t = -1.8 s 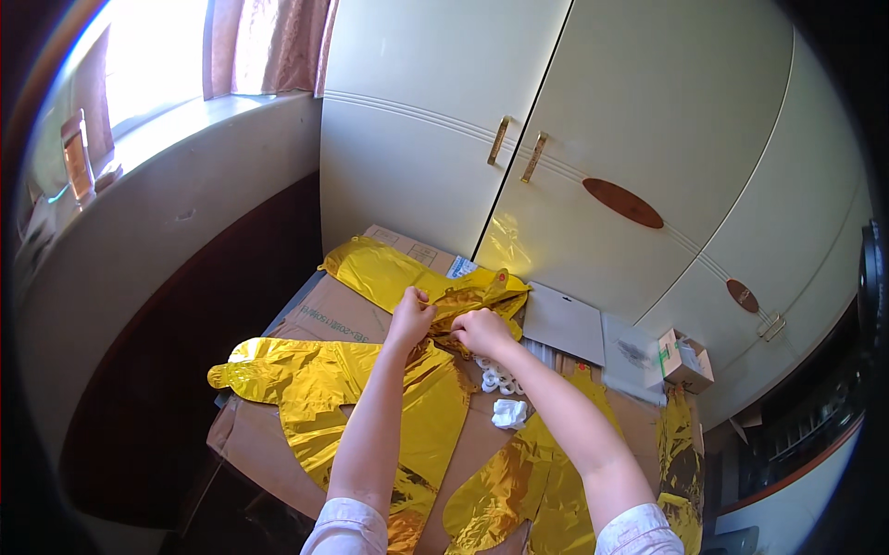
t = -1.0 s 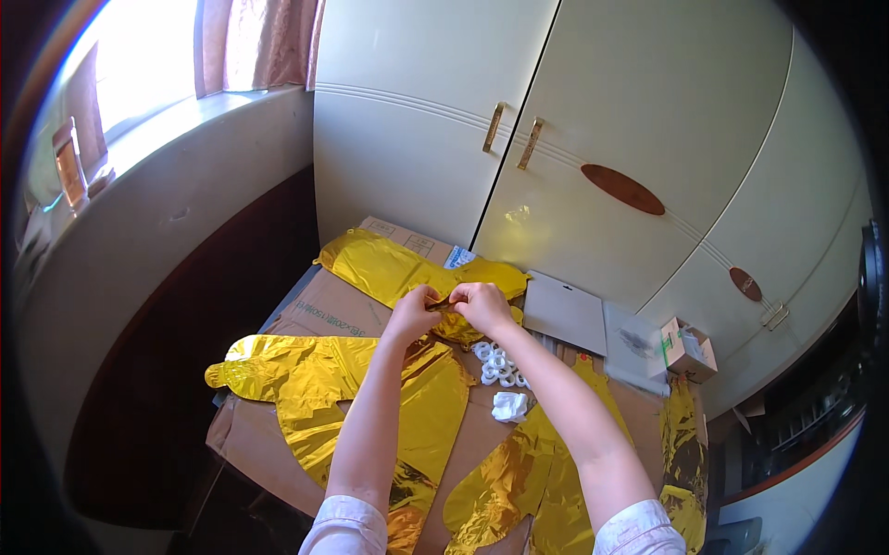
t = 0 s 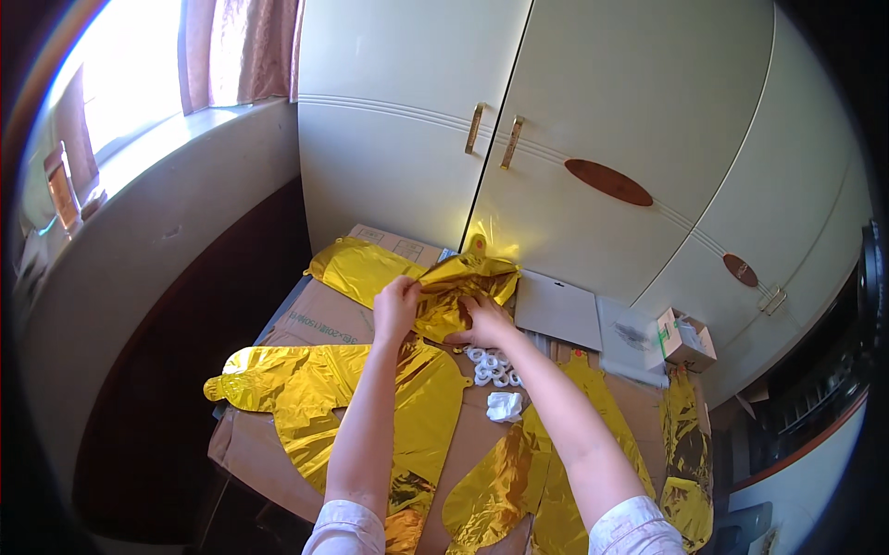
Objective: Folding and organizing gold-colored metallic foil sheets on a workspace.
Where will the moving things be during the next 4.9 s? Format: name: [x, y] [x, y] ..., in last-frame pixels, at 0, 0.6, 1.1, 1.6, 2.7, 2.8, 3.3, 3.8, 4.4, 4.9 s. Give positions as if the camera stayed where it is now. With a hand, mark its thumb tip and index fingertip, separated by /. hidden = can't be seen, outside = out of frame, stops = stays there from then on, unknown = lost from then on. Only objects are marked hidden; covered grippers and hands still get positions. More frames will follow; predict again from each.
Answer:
gold foil balloon sheet: [456, 284] [348, 232] [461, 280] [611, 336] [586, 493] [586, 491] [584, 487] [583, 496] [585, 499] [590, 503]
left hand: [416, 285]/[413, 283] [306, 220]/[314, 209] [437, 246]/[441, 233] [550, 335]/[546, 318] [537, 425]/[548, 421] [534, 423]/[544, 417] [535, 426]/[549, 413] [564, 477]/[577, 439] stops
right hand: [445, 342]/[461, 298] [443, 347]/[462, 293] [415, 350]/[486, 266] [667, 349]/[671, 333] outside/[583, 554] outside/[584, 554] outside outside outside [606, 510]/[614, 501]

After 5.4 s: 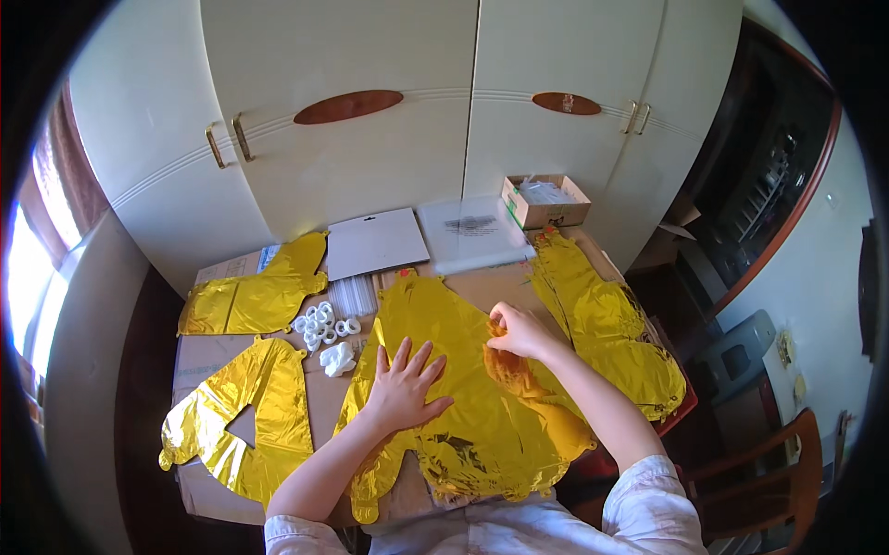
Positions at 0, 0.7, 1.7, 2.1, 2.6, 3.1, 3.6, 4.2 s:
left hand: [449, 401]/[441, 356] [451, 400]/[442, 355] [452, 400]/[442, 356] [452, 400]/[442, 356] [450, 399]/[440, 357] [447, 396]/[438, 359] [443, 389]/[434, 351] [457, 401]/[470, 369]
right hand: [488, 345]/[495, 320] [491, 346]/[503, 344] [493, 353]/[500, 327] [497, 364]/[506, 354] [498, 381]/[482, 361] [486, 383]/[476, 359] [485, 392]/[467, 337] [488, 396]/[465, 335]

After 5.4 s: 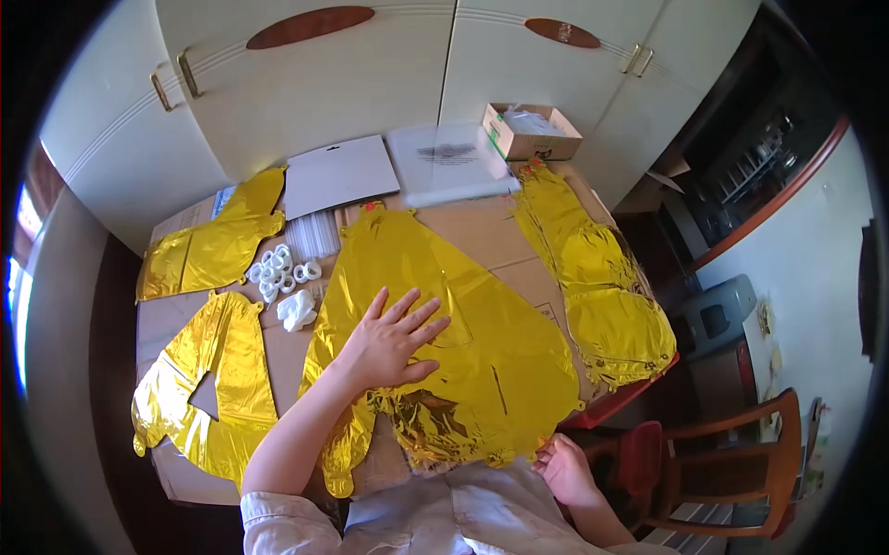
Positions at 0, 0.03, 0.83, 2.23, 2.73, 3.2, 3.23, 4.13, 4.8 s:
gold foil balloon sheet: [479, 388] [479, 388] [455, 387] [466, 392] [469, 390] [466, 392] [465, 392] [463, 394] [460, 397]
right hand: [558, 439]/[546, 437] [557, 438]/[544, 435] [475, 448]/[476, 410] [503, 448]/[487, 424] [501, 442]/[492, 398] [508, 421]/[504, 390] [508, 420]/[505, 390] [508, 423]/[513, 417] [512, 421]/[503, 391]

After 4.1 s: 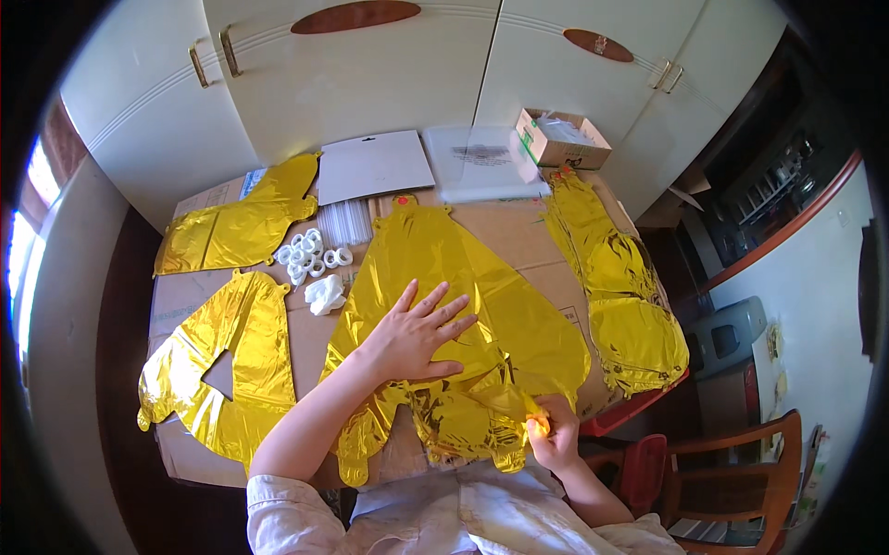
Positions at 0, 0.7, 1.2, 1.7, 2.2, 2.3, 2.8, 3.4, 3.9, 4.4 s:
right hand: [526, 421]/[531, 416] [529, 419]/[523, 389] [513, 421]/[502, 390] [502, 423]/[498, 385] [494, 424]/[499, 368] [494, 426]/[499, 364] [497, 441]/[499, 360] [520, 459]/[510, 434] [541, 448]/[536, 446] [500, 466]/[499, 452]

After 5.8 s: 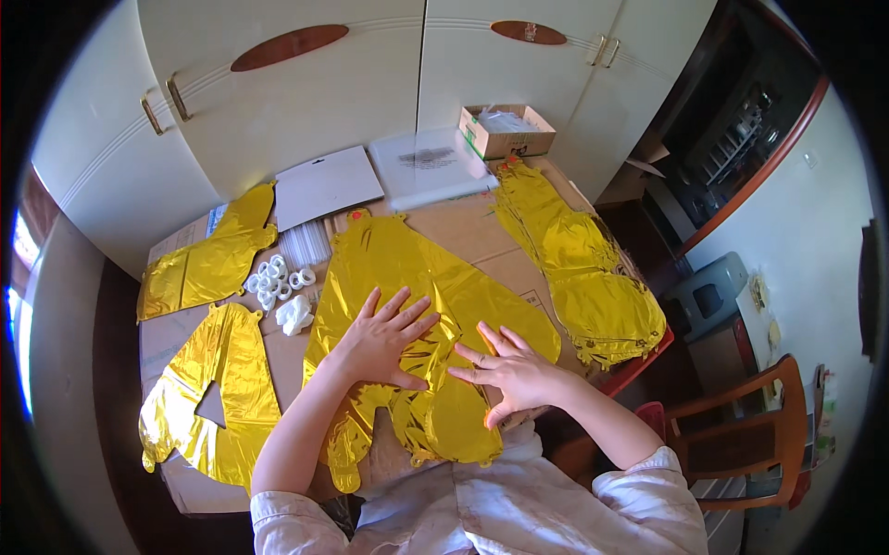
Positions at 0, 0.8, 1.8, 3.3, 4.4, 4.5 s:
right hand: [491, 427]/[451, 371] [493, 435]/[474, 398] [497, 429]/[472, 412] [506, 340]/[512, 298] [475, 344]/[455, 328] [475, 344]/[455, 329]

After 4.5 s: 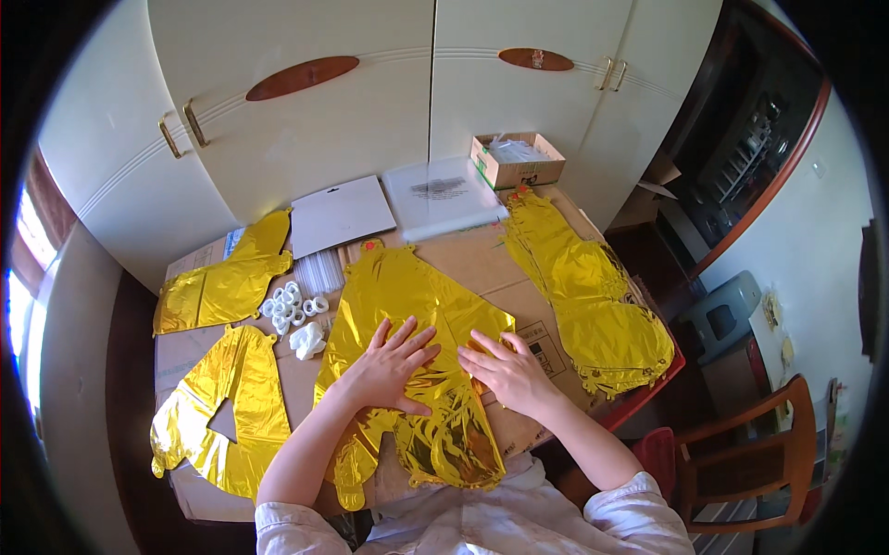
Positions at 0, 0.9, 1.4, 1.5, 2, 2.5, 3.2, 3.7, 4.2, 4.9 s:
right hand: [482, 373]/[463, 358] [465, 370]/[448, 329] [468, 373]/[444, 320] [468, 374]/[442, 319] [520, 361]/[542, 309] [444, 441]/[439, 410] [480, 426]/[470, 364] [491, 384]/[489, 367] [496, 398]/[495, 378] [509, 393]/[512, 374]

